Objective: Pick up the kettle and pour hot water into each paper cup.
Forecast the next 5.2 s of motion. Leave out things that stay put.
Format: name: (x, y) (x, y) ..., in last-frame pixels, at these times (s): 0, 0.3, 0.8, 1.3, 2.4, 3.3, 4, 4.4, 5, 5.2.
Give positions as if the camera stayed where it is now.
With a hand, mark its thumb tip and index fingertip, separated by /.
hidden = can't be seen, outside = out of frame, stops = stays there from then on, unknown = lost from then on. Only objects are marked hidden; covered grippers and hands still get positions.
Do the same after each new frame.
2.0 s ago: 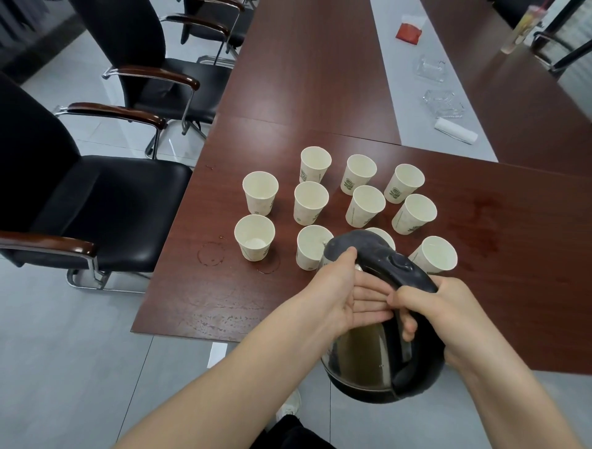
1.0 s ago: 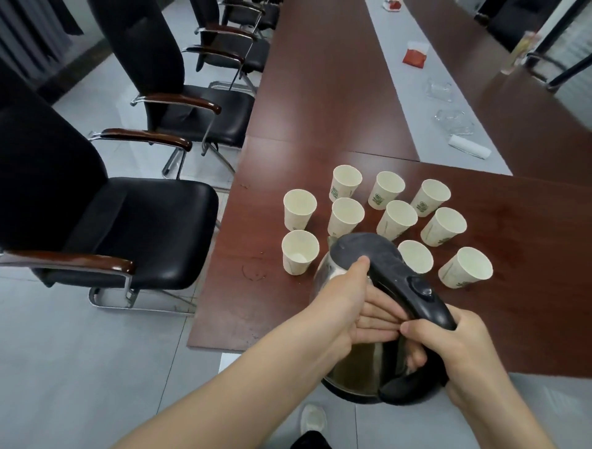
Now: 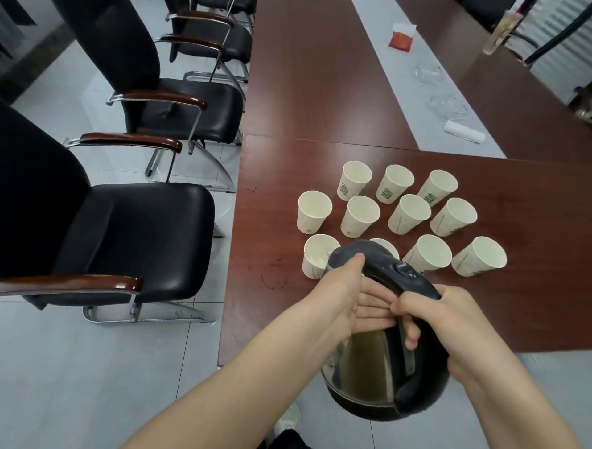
steel kettle with black handle: (383, 330) (388, 331) (390, 334) (391, 331) (389, 325) (425, 336) outside outside outside outside
left hand: (367, 254)/(398, 303) (368, 254)/(402, 305) (373, 256)/(404, 309) (377, 253)/(401, 304) (376, 250)/(403, 304) (426, 273)/(458, 337) outside outside outside outside
right hand: (390, 309)/(406, 321) (392, 309)/(408, 320) (394, 313)/(410, 327) (390, 314)/(410, 326) (411, 263)/(410, 319) (505, 335)/(466, 372) outside outside outside outside

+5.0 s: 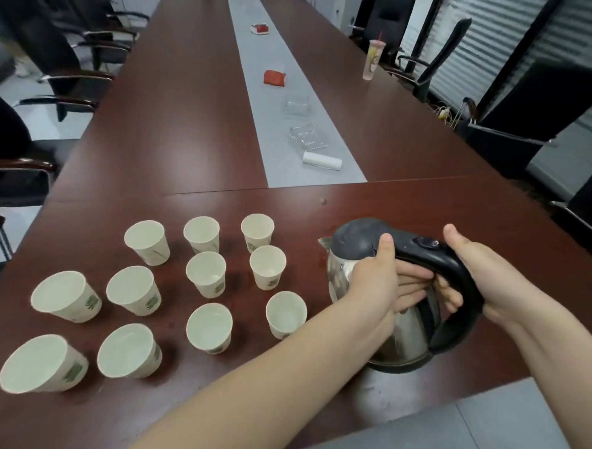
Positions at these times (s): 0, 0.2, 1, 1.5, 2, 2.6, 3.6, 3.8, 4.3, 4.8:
steel kettle with black handle: (396, 294) (376, 265) (353, 246) (353, 250) (353, 252) (351, 253) (350, 252) (349, 246) (346, 211) (329, 210)
left hand: (387, 235)/(433, 275) (362, 216)/(408, 246) (318, 213)/(364, 223) (316, 218)/(361, 226) (313, 220)/(357, 228) (310, 221)/(354, 229) (315, 221)/(358, 229) (322, 217)/(364, 229) (328, 179)/(369, 197) (299, 179)/(336, 189)
right hand: (437, 227)/(443, 290) (407, 201)/(417, 257) (342, 187)/(371, 227) (338, 192)/(368, 229) (332, 193)/(365, 229) (329, 195)/(362, 230) (337, 199)/(368, 232) (347, 196)/(376, 236) (357, 155)/(378, 204) (320, 155)/(343, 188)

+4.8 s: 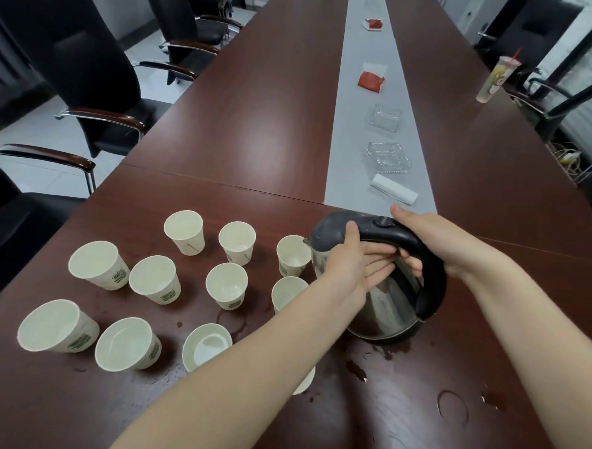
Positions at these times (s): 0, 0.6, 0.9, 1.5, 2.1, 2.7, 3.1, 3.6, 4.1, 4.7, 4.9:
steel kettle with black handle: (376, 275) (373, 272) (372, 274) (373, 274) (374, 271) (374, 275) (376, 276) (400, 289) (353, 269) (295, 239) (294, 233)
left hand: (353, 223)/(394, 252) (340, 223)/(381, 245) (336, 225)/(377, 245) (335, 226)/(376, 244) (334, 223)/(376, 240) (340, 226)/(381, 247) (357, 230)/(398, 260) (373, 227)/(425, 266) (319, 196)/(373, 229) (272, 177)/(310, 202) (270, 176)/(307, 197)
right hand: (387, 205)/(403, 255) (363, 203)/(386, 244) (359, 202)/(381, 243) (354, 202)/(381, 240) (350, 199)/(378, 236) (363, 205)/(388, 246) (388, 216)/(406, 265) (415, 208)/(435, 266) (348, 169)/(376, 223) (285, 148)/(311, 196) (280, 148)/(307, 190)

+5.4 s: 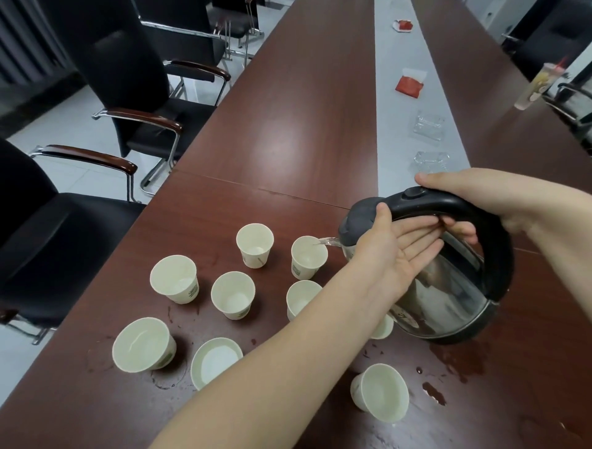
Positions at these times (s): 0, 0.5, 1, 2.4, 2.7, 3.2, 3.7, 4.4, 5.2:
steel kettle with black handle: (429, 265) (433, 269) (435, 269) (478, 284) hidden hidden hidden outside outside
right hand: (406, 177)/(447, 221) (406, 180)/(450, 223) (405, 182)/(449, 224) (544, 210)/(536, 273) unknown

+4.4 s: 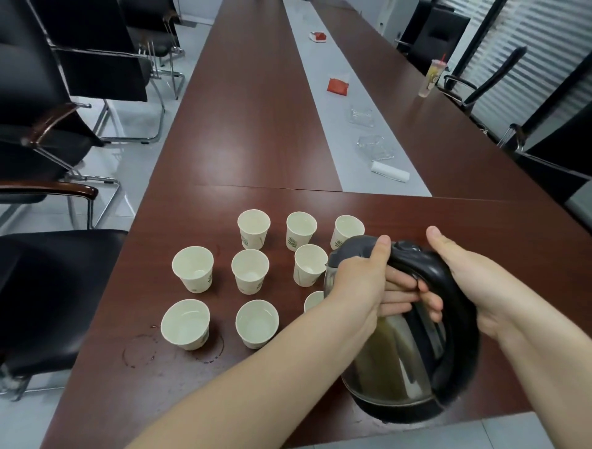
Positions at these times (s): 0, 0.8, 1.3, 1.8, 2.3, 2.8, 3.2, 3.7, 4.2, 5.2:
steel kettle with black handle: (402, 327) (400, 302) (402, 298) (403, 295) (403, 295) (403, 295) (405, 295) (407, 295) (414, 296) (388, 250)
left hand: (389, 233)/(412, 282) (379, 215)/(405, 254) (377, 213)/(405, 251) (376, 211)/(405, 247) (373, 211)/(405, 247) (372, 213)/(404, 247) (372, 213)/(403, 245) (375, 213)/(406, 246) (398, 209)/(427, 251) (394, 145)/(411, 195)
right hand: (418, 226)/(420, 294) (401, 201)/(413, 258) (399, 197)/(411, 254) (395, 192)/(412, 248) (392, 192)/(411, 247) (390, 193)/(409, 247) (390, 194)/(410, 245) (393, 194)/(412, 246) (425, 200)/(439, 259) (425, 129)/(410, 197)

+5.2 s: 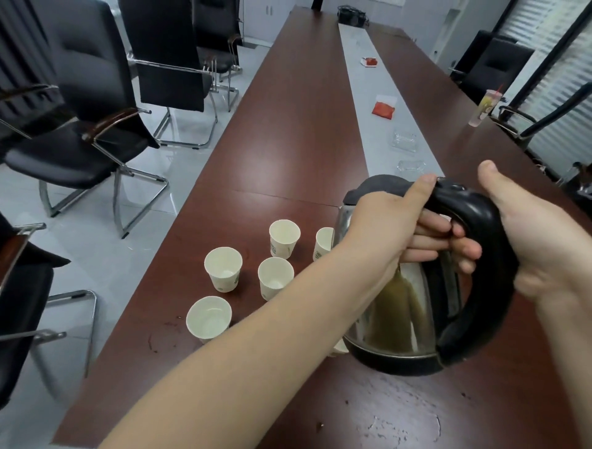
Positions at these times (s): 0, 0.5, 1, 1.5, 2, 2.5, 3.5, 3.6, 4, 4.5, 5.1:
steel kettle with black handle: (416, 275) (338, 243) (323, 241) (324, 241) (327, 241) (331, 239) (334, 238) (334, 237) (334, 236) (332, 235) (337, 233)
left hand: (434, 171)/(446, 223) (356, 157)/(360, 195) (331, 161)/(340, 193) (319, 166)/(333, 192) (319, 169)/(334, 192) (317, 170)/(337, 192) (313, 173)/(334, 191) (313, 173)/(334, 190) (311, 173)/(332, 190) (313, 172)/(334, 190) (341, 164)/(355, 191)
right hand: (469, 159)/(446, 225) (377, 146)/(365, 201) (344, 147)/(337, 191) (332, 150)/(331, 188) (332, 151)/(333, 189) (326, 152)/(334, 187) (320, 154)/(328, 186) (321, 154)/(329, 185) (319, 153)/(328, 185) (322, 153)/(329, 186) (357, 149)/(357, 194)

